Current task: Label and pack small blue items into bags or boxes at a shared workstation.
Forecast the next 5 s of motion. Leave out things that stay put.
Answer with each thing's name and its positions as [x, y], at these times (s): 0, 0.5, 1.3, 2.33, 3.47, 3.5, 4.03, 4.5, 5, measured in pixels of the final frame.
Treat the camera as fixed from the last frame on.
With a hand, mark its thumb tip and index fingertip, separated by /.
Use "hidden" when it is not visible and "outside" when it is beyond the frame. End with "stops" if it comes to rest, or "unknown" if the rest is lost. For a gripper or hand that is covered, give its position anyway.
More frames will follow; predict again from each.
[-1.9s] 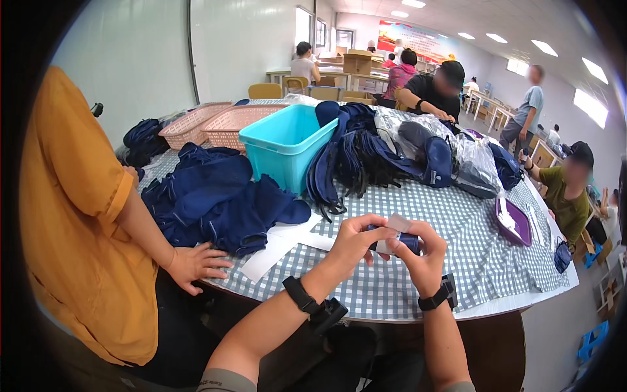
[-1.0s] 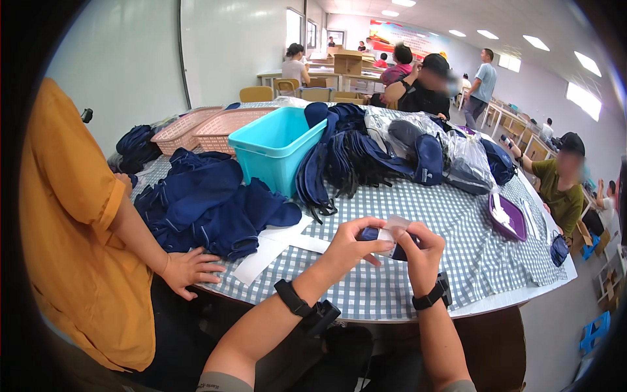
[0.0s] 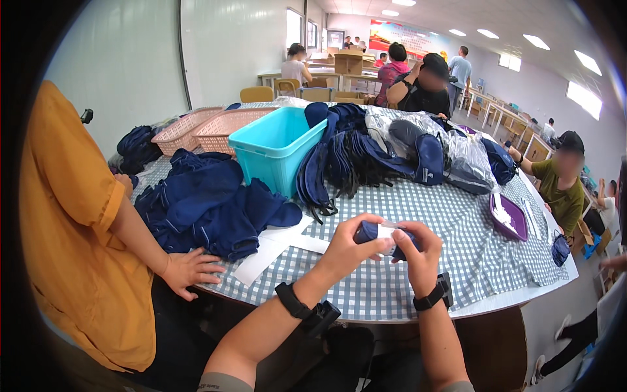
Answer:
left hand: [387, 235]/[384, 224] [390, 247]/[389, 228] [389, 244]/[391, 231] [381, 246]/[384, 230] [382, 249]/[385, 231] [382, 249]/[385, 230] [385, 257]/[386, 236] [386, 260]/[382, 224] [388, 262]/[387, 227]

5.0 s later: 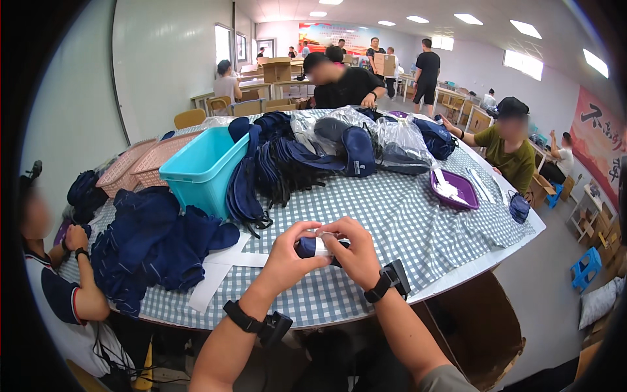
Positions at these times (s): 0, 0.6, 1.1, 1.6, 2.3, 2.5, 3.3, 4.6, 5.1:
rolled navy fabric item with white label band: [319, 248] [319, 247] [319, 247] [322, 248] [318, 247] [319, 246] [315, 242] [318, 239] [312, 237]
small white label backing strip: hidden hidden hidden hidden hidden hidden [332, 232] [346, 224] [343, 230]
left hand: [329, 262]/[321, 227] [327, 261]/[322, 231] [327, 261]/[322, 231] [328, 261]/[323, 233] [325, 260]/[320, 237] [326, 261]/[321, 237] [324, 253]/[317, 232] [322, 248]/[312, 229] [319, 242]/[312, 225]
right hand: [330, 238]/[322, 234] [325, 237]/[323, 230] [325, 238]/[324, 229] [326, 236]/[326, 227] [324, 238]/[327, 232] [323, 240]/[329, 235] [331, 235]/[338, 234] [342, 227]/[352, 219] [329, 235]/[342, 225]

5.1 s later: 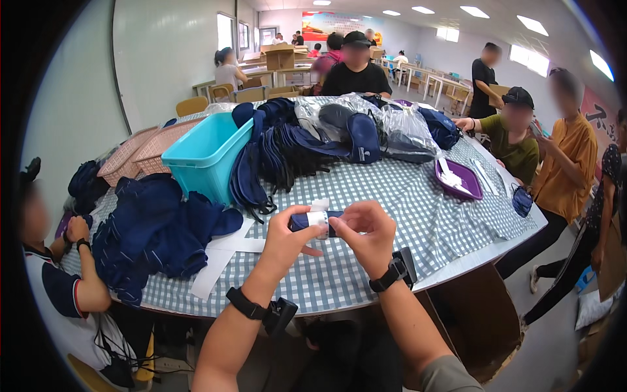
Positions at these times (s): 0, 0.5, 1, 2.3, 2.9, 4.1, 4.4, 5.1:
rolled navy fabric item with white label band: [316, 222] [312, 219] [311, 225] [311, 226] [310, 221] stops
small white label backing strip: [348, 216] [344, 221] [341, 227] [344, 227] [346, 219] [336, 222] stops
left hand: [324, 228]/[317, 211] [319, 222]/[311, 208] [319, 226]/[311, 213] [317, 231]/[306, 216] [316, 227]/[304, 211] [311, 221]/[300, 208] stops
right hand: [334, 221]/[347, 211] [338, 217]/[345, 208] [332, 223]/[336, 211] [336, 226]/[334, 214] [343, 223]/[340, 206] [337, 221]/[336, 215] stops

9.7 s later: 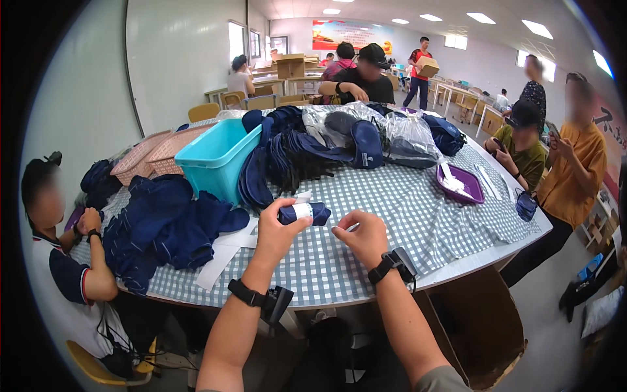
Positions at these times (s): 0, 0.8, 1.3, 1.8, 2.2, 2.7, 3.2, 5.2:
right hand: [338, 229]/[343, 229] [339, 231]/[339, 225] [338, 231]/[339, 224] [339, 232]/[340, 223] [339, 233]/[337, 226] [333, 239]/[337, 235] [334, 236]/[338, 232] [345, 205]/[341, 206]

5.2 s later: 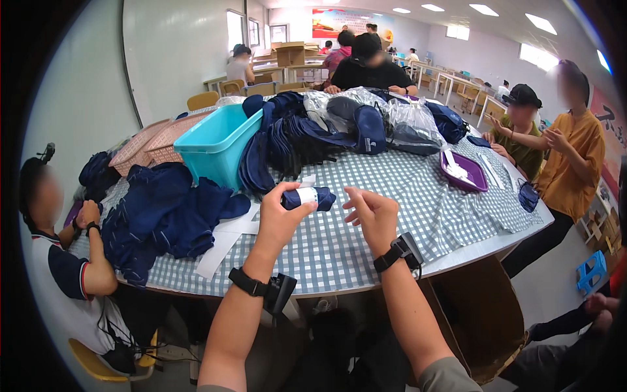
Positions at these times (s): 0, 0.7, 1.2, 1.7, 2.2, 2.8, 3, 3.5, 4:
rolled navy fabric item with white label band: [308, 198] [308, 198] [309, 199] [309, 196] [310, 197] [322, 194] [301, 199] [303, 198] [309, 200]
small white label backing strip: hidden hidden hidden [371, 203] [371, 200] [374, 187] hidden hidden hidden
right hand: [350, 190]/[345, 191] [365, 190]/[345, 194] [368, 203]/[348, 216] [369, 196]/[339, 197] [375, 192]/[338, 194] [374, 185]/[348, 196] [350, 194]/[335, 201] [343, 192]/[339, 202] [342, 197]/[343, 203]

